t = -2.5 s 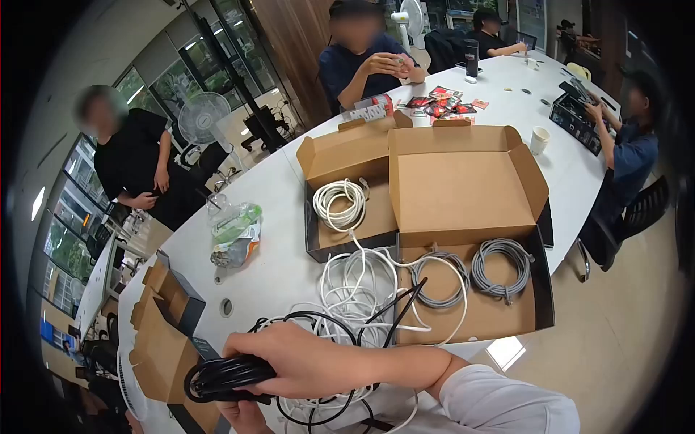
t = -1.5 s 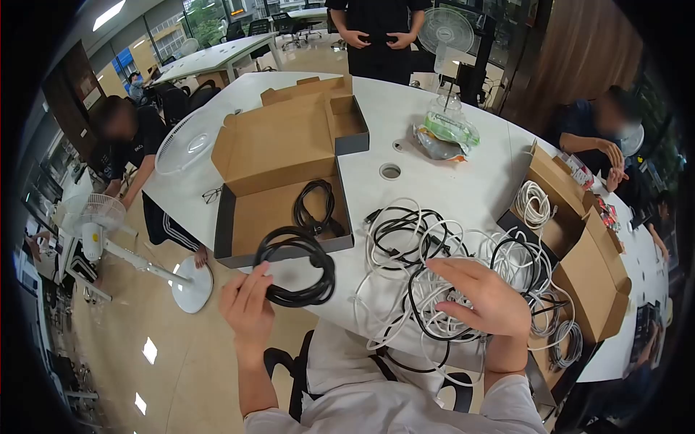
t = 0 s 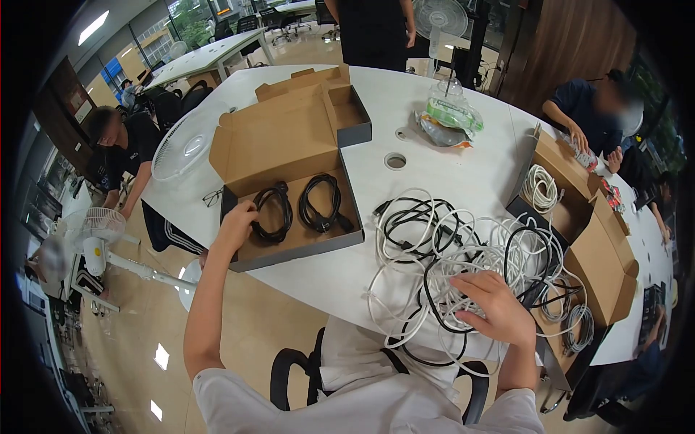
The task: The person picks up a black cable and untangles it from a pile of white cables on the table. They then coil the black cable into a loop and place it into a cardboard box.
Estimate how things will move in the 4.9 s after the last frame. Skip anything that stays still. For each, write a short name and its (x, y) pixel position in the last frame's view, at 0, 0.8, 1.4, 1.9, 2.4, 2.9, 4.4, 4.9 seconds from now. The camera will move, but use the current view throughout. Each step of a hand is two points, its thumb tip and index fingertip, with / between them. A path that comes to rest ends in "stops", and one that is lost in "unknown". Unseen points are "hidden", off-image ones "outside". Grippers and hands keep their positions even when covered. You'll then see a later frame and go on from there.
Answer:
long black cable: (418, 226) (418, 226) (455, 172) (449, 158) (559, 128) (526, 157) (506, 166) (403, 149)
white cable: hidden (419, 250) (502, 152) (490, 135) hidden hidden hidden hidden
left hand: (250, 228)/(257, 219) (434, 220)/(430, 192) (498, 107)/(500, 91) (457, 89)/(466, 85) (430, 203)/(425, 186) (461, 294)/(483, 261) (507, 186)/(502, 185) (519, 120)/(524, 116)
right hand: (462, 317)/(456, 282) (538, 303)/(539, 294) (567, 279)/(571, 265) (501, 186)/(494, 196) (614, 109)/(602, 111) (584, 145)/(586, 151) (605, 206)/(600, 210) (520, 203)/(514, 207)

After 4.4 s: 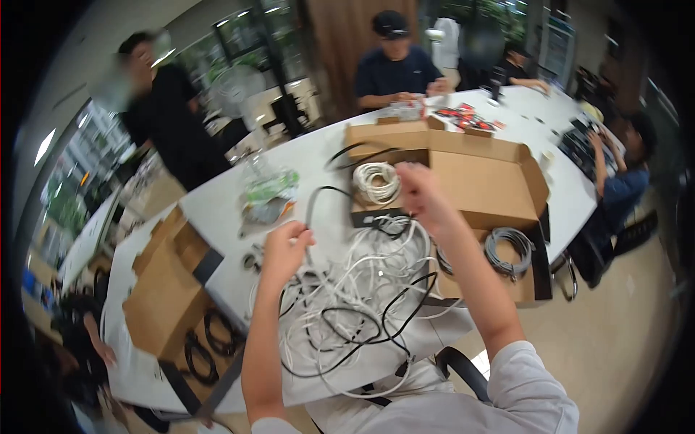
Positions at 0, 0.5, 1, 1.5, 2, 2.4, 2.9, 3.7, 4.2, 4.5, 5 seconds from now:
long black cable: (342, 187) (276, 221) (347, 153) (331, 130) (338, 181) (336, 197) (320, 216) (341, 199) (379, 215) (335, 192) (314, 190)
left hand: (307, 232)/(307, 234) (227, 214)/(234, 201) (326, 221)/(309, 203) (251, 215)/(271, 225) (206, 235)/(225, 229) (210, 246)/(217, 223) (225, 241)/(236, 247) (271, 234)/(311, 254) (329, 262)/(326, 277) (278, 254)/(284, 279) (229, 233)/(247, 264)
right hand: (401, 167)/(400, 175) (298, 255)/(302, 258) (329, 181)/(325, 187) (349, 172)/(340, 170) (390, 162)/(379, 154) (397, 159)/(391, 148) (343, 203)/(342, 193) (392, 170)/(392, 172) (460, 158)/(452, 160) (407, 151)/(390, 155) (365, 170)/(332, 171)

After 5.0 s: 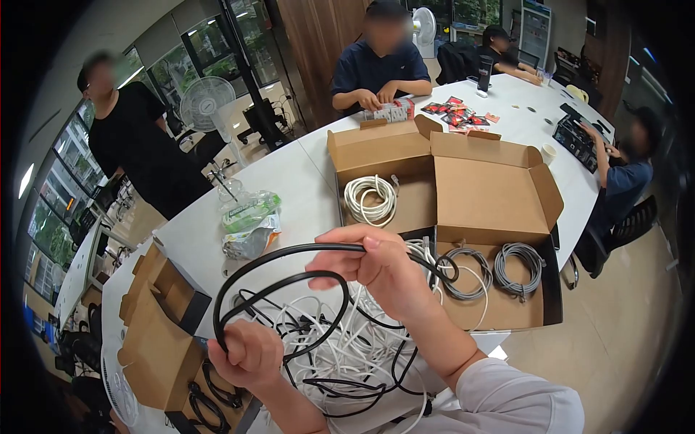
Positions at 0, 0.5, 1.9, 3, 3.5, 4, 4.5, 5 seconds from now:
long black cable: (299, 271) (313, 264) (340, 271) (369, 251) (345, 235) (278, 258) (287, 251) (278, 249)
left hand: (202, 337)/(234, 361) (256, 333)/(306, 337) (274, 307)/(315, 306) (295, 337)/(319, 354) (256, 366)/(292, 358) (200, 329)/(220, 344) (235, 336)/(257, 333) (238, 333)/(252, 327)
right hand: (369, 237)/(321, 238) (383, 226)/(358, 228) (406, 252)/(363, 239) (440, 208)/(398, 202) (447, 204)/(415, 199) (334, 280)/(322, 247) (339, 271)/(331, 233) (332, 279)/(320, 241)

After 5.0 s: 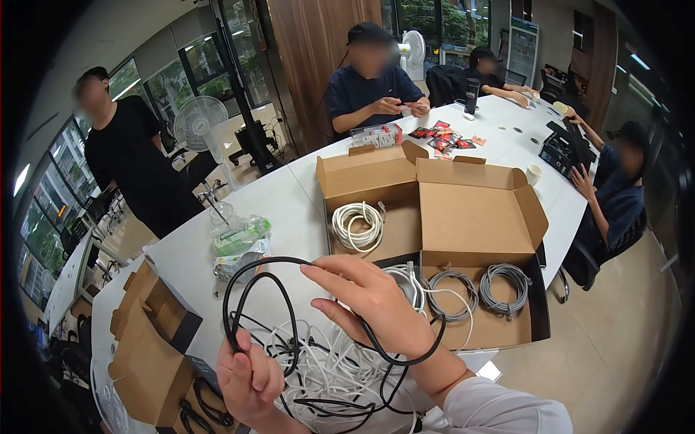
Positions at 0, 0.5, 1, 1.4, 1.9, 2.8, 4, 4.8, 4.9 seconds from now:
long black cable: (269, 277) (260, 273) (216, 288) (166, 312) (164, 301) (164, 296) (176, 289) stops
left hand: (232, 353)/(245, 347) (230, 345)/(244, 346) (189, 345)/(202, 346) (150, 367)/(153, 364) (155, 363)/(162, 362) (159, 363)/(165, 361) unknown
right hand: (319, 304)/(308, 271) (319, 307)/(307, 268) (299, 330)/(276, 301) (334, 386)/(304, 371) (372, 333)/(347, 323) (365, 329)/(344, 318) (333, 298)/(307, 293) (307, 327)/(266, 326) (301, 362)/(261, 333)

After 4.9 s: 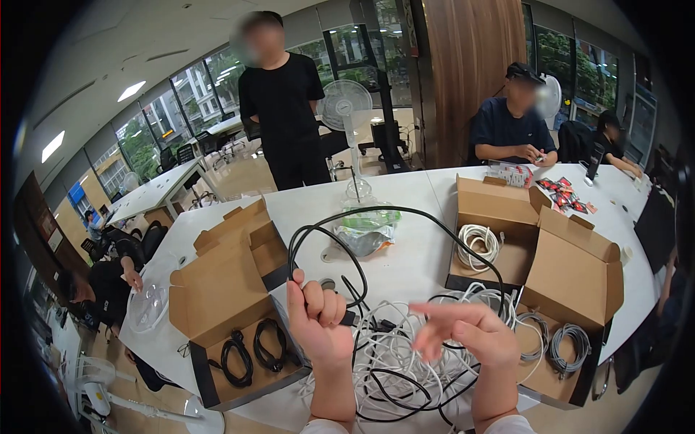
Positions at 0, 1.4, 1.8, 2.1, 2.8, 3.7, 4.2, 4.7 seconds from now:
long black cable: (353, 222) (424, 235) (369, 234) (395, 241) (466, 237) (401, 244) (433, 221) (398, 249)
left hand: (289, 284)/(302, 281) (314, 282)/(330, 262) (313, 277)/(335, 252) (346, 283)/(373, 263) (371, 304)/(393, 292) (267, 313)/(286, 309) (306, 324)/(342, 340) (284, 330)/(318, 330)
right hand: (461, 314)/(423, 288) (308, 292)/(312, 264) (341, 324)/(367, 261) (360, 326)/(382, 259) (441, 326)/(460, 283) (490, 303)/(498, 286) (488, 295)/(506, 247) (465, 314)/(466, 276)

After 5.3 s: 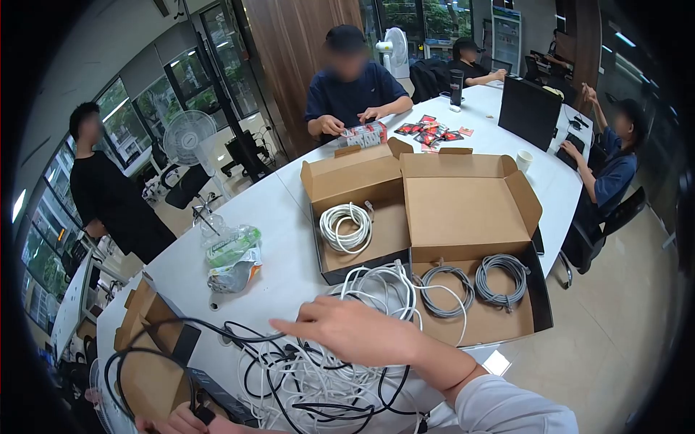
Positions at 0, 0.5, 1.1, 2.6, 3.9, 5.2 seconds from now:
long black cable: (174, 331) (197, 297) (197, 310) (136, 274) (141, 328) (270, 357)
left hand: outside/(146, 427) (157, 384)/(162, 393) (176, 420)/(200, 423) (172, 391)/(184, 386) (167, 415)/(143, 371) (228, 409)/(275, 424)
right hand: (324, 337)/(277, 315) (299, 335)/(257, 312) (312, 331)/(262, 312) (320, 323)/(303, 305) (310, 346)/(269, 331) (302, 320)/(291, 321)

